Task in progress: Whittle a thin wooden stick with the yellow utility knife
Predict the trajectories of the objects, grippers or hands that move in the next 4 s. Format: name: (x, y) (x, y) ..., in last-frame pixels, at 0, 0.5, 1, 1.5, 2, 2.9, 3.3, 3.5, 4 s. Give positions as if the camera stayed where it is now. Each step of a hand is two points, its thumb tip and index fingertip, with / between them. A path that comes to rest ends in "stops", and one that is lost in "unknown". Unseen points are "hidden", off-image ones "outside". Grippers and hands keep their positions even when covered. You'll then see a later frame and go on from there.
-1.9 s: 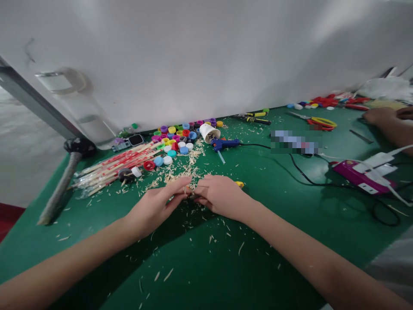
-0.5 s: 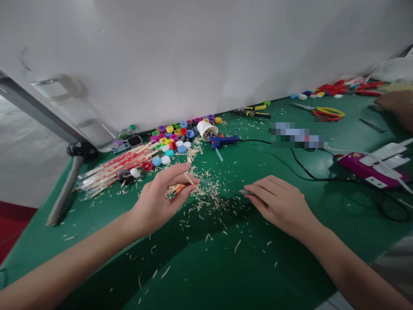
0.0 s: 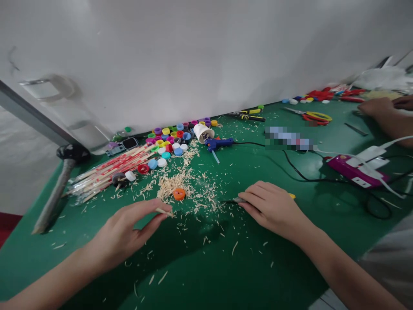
yellow utility knife: (259, 200) (241, 189) (239, 188) (233, 186) (231, 187) stops
thin wooden stick: (165, 213) (200, 176) (202, 176) (203, 175) (203, 178) (204, 178) (205, 178) (203, 176) (205, 181)
left hand: (159, 216)/(167, 211) (201, 182)/(210, 162) (205, 182)/(214, 166) (205, 173)/(208, 166) (204, 173)/(209, 167) (205, 177)/(208, 170) (205, 178)/(207, 171) (205, 177)/(206, 172) (205, 179)/(206, 178)
right hand: (243, 205)/(239, 199) (229, 191)/(226, 188) (224, 193)/(222, 192) (219, 190)/(216, 189) (215, 189)/(213, 188) (212, 193)/(211, 191) (214, 191)/(212, 188) (212, 191)/(211, 189) (211, 194)/(210, 191)

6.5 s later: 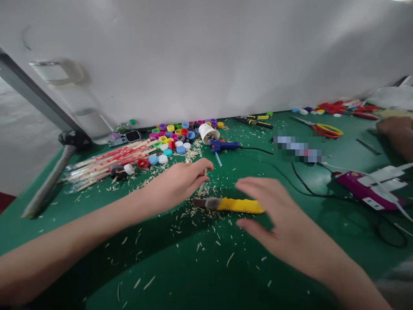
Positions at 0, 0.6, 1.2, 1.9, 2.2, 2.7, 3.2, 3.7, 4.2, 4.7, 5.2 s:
yellow utility knife: (234, 205) (231, 202) (233, 193) (230, 193) (230, 194) (233, 191) (230, 192) (231, 192) (232, 193) (232, 195) (233, 196)
thin wooden stick: (205, 175) (209, 178) (206, 181) (206, 184) (205, 183) (207, 181) (207, 185) stops
left hand: (205, 177)/(210, 173) (208, 180)/(216, 172) (207, 175)/(215, 172) (209, 176)/(212, 176) (208, 177)/(210, 177) (209, 178)/(212, 177) (208, 179)/(214, 179) stops
right hand: (237, 220)/(232, 199) (220, 207)/(221, 203) (222, 195)/(222, 193) (220, 195)/(218, 192) (220, 195)/(218, 192) (222, 194)/(220, 191) (221, 196)/(220, 192) (222, 195)/(221, 191) (222, 195)/(222, 192) (223, 196)/(223, 193) (223, 199)/(223, 193)

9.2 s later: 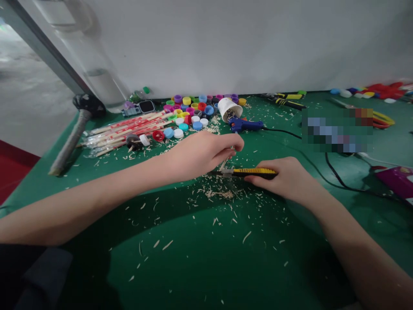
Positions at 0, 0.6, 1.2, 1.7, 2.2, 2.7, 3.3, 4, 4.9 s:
right hand: (246, 178)/(258, 182) (248, 179)/(262, 185) (251, 182)/(252, 182) (245, 181)/(263, 183) (244, 181)/(262, 185) (248, 182)/(254, 184) (252, 189)/(238, 172) (252, 181)/(253, 179) (257, 185)/(250, 182)

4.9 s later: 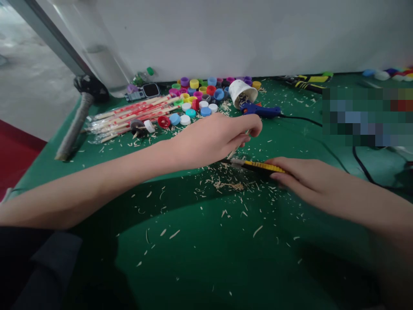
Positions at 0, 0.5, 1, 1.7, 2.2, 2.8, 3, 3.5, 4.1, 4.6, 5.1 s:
yellow utility knife: (262, 167) (264, 171) (266, 169) (268, 169) (266, 169) (264, 171) (264, 168) (273, 168) (268, 168) stops
thin wooden stick: (234, 151) (234, 152) (234, 151) (237, 151) (235, 146) (241, 152) (239, 155) (245, 148) (242, 148) (241, 150) (242, 154)
left hand: (244, 137)/(255, 138) (246, 136)/(254, 139) (244, 136)/(255, 138) (247, 139)/(257, 141) (241, 133)/(251, 134) (248, 141)/(255, 143) (249, 145)/(255, 147) (248, 141)/(256, 143) (247, 139)/(255, 139) (246, 140)/(253, 139) (249, 142)/(255, 142)
right hand: (272, 177)/(263, 174) (267, 176)/(269, 177) (264, 173)/(276, 178) (258, 170)/(281, 176) (267, 175)/(273, 177) (245, 178)/(257, 165) (238, 170)/(239, 168) (247, 166)/(245, 163) (243, 165)/(242, 164) (243, 165)/(243, 163) (242, 168)/(240, 165)

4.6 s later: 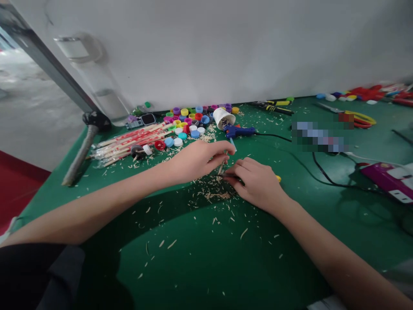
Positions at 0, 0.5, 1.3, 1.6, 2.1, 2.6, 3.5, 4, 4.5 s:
right hand: (227, 177)/(228, 175) (227, 179)/(226, 177) (228, 179)/(228, 177) (230, 181)/(227, 175) (223, 180)/(231, 177) (227, 178)/(231, 176) (230, 178)/(232, 176) (236, 179)/(230, 173) (239, 180)/(238, 177)

